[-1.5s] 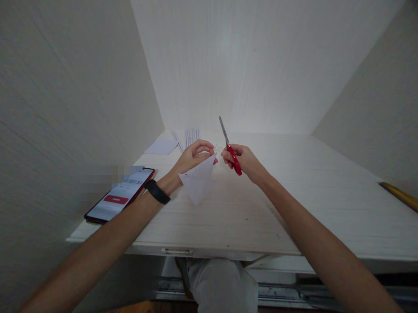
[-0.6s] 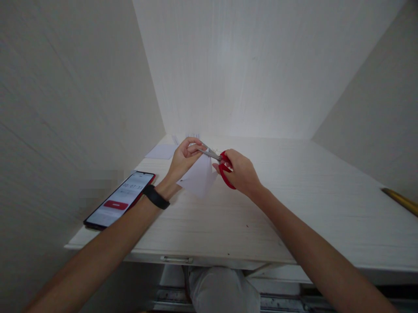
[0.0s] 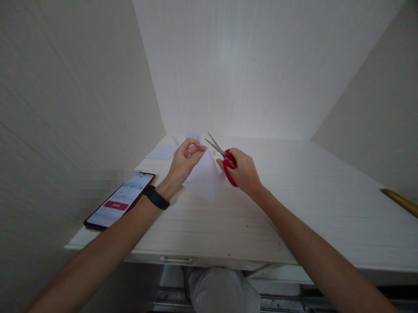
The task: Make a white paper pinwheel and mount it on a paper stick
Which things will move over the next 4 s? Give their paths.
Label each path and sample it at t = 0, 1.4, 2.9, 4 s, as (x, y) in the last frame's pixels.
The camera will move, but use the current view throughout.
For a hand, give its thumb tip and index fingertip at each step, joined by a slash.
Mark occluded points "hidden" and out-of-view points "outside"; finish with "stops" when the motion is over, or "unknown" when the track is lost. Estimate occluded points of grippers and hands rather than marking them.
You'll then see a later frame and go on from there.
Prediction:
white paper square with diagonal cuts: (204, 177) (206, 175) (204, 170) (205, 166)
left hand: (208, 152)/(199, 148) (209, 153)/(196, 148) (205, 152)/(191, 148) (204, 150)/(187, 149)

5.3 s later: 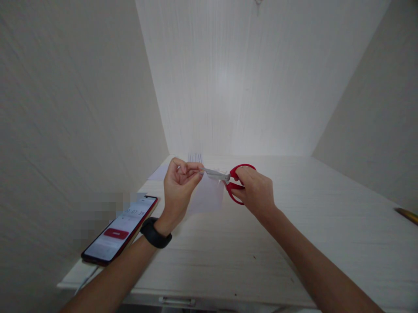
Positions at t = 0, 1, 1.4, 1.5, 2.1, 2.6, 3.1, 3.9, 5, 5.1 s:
red-handled scissors: (229, 178) (229, 179) (229, 179) (230, 180) (232, 182) (230, 193) (229, 200) (247, 211) stops
white paper square with diagonal cuts: (206, 193) (205, 193) (205, 193) (206, 193) (204, 193) (198, 198) (202, 201) (213, 209) (222, 211) (223, 210)
left hand: (203, 173)/(184, 174) (201, 171)/(183, 173) (202, 171)/(184, 172) (203, 170)/(184, 172) (204, 172)/(191, 173) (207, 175)/(193, 173) (206, 177)/(197, 176) (210, 184)/(206, 181) (217, 187)/(210, 183) (217, 187)/(210, 183)
right hand: (232, 181)/(233, 179) (234, 179)/(235, 179) (233, 181)/(233, 179) (233, 182)/(233, 180) (235, 186)/(234, 181) (233, 194)/(233, 191) (228, 194)/(228, 193) (218, 185)/(219, 194) (218, 193)/(222, 192) (218, 192)/(222, 191)

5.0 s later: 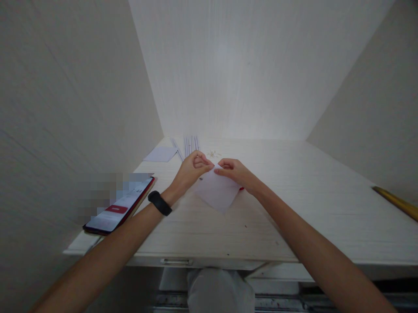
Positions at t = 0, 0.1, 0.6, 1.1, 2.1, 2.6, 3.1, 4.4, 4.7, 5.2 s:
white paper square with diagonal cuts: (218, 189) (218, 188) (219, 188) (219, 189) (216, 191) (219, 183) (219, 182) (215, 170) (210, 163) (208, 160)
left hand: (214, 167)/(206, 162) (214, 166)/(207, 162) (215, 170)/(209, 162) (215, 168)/(209, 162) (216, 169)/(210, 161) (219, 174)/(217, 166) (218, 177)/(218, 176) (217, 169)/(219, 162) (212, 162)/(214, 155) (210, 160)/(212, 154)
right hand: (214, 172)/(218, 172) (215, 171)/(218, 171) (215, 173)/(219, 172) (215, 173)/(217, 172) (216, 168)/(217, 167) (222, 161)/(223, 161) (223, 160)/(225, 161) (228, 151)/(228, 154) (227, 152)/(224, 153) (223, 170)/(215, 158)

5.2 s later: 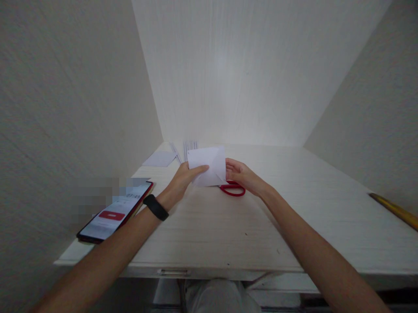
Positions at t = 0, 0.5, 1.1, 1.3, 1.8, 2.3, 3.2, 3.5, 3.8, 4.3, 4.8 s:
left hand: (210, 166)/(211, 159) (210, 166)/(211, 161) (212, 165)/(210, 161) (212, 165)/(210, 161) (215, 169)/(212, 165) (215, 170)/(214, 165) (215, 171)/(214, 167) (214, 169)/(213, 167) (215, 170)/(214, 167) (211, 165)/(210, 161) (211, 165)/(211, 161)
right hand: (222, 176)/(215, 164) (219, 184)/(209, 164) (220, 181)/(211, 161) (222, 178)/(213, 158) (218, 174)/(214, 158) (219, 168)/(217, 160) (218, 167)/(217, 160) (220, 168)/(217, 159) (217, 171)/(215, 161) (226, 162)/(219, 159) (225, 165)/(216, 158)

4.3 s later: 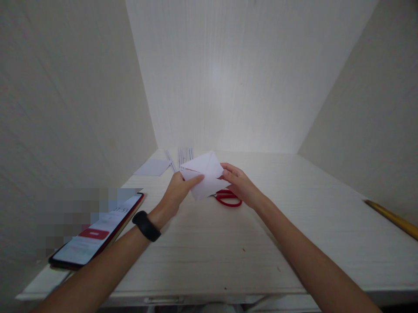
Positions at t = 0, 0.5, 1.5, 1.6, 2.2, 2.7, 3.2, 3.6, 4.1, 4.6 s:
white paper square with diagonal cuts: (204, 175) (204, 175) (209, 180) (210, 180) (211, 181) (211, 182) (207, 177) (201, 181) (203, 217) (204, 285)
left hand: (206, 174)/(205, 170) (206, 175)/(206, 170) (211, 179)/(209, 179) (212, 179)/(210, 179) (212, 181)/(210, 179) (212, 181)/(211, 178) (209, 179)/(207, 175) (203, 183)/(201, 176) (206, 219)/(206, 206) (211, 310)/(208, 254)
right hand: (222, 171)/(214, 168) (221, 175)/(211, 167) (216, 181)/(213, 172) (216, 182)/(213, 172) (215, 183)/(213, 170) (213, 184)/(212, 172) (213, 182)/(210, 170) (207, 181)/(206, 171) (205, 218)/(209, 198) outside/(317, 250)

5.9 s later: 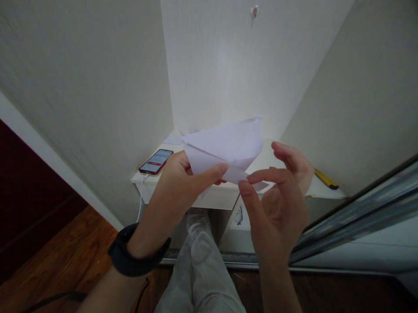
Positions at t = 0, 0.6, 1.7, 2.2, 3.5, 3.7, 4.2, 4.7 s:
white paper square with diagonal cuts: (223, 155) (227, 158) (231, 160) (231, 167) (239, 178) stops
left hand: (227, 165)/(222, 163) (233, 169)/(228, 169) (239, 168)/(235, 169) (236, 167)/(231, 170) (238, 177)/(234, 177) (238, 176)/(234, 177) (236, 177)/(235, 176) (239, 175)/(237, 175)
right hand: (245, 181)/(245, 180) (247, 177)/(245, 182) (241, 176)/(242, 186) (295, 171)/(279, 175) (253, 181)/(249, 161) (248, 183)/(247, 162) (243, 182)/(246, 157) (241, 181)/(245, 157)

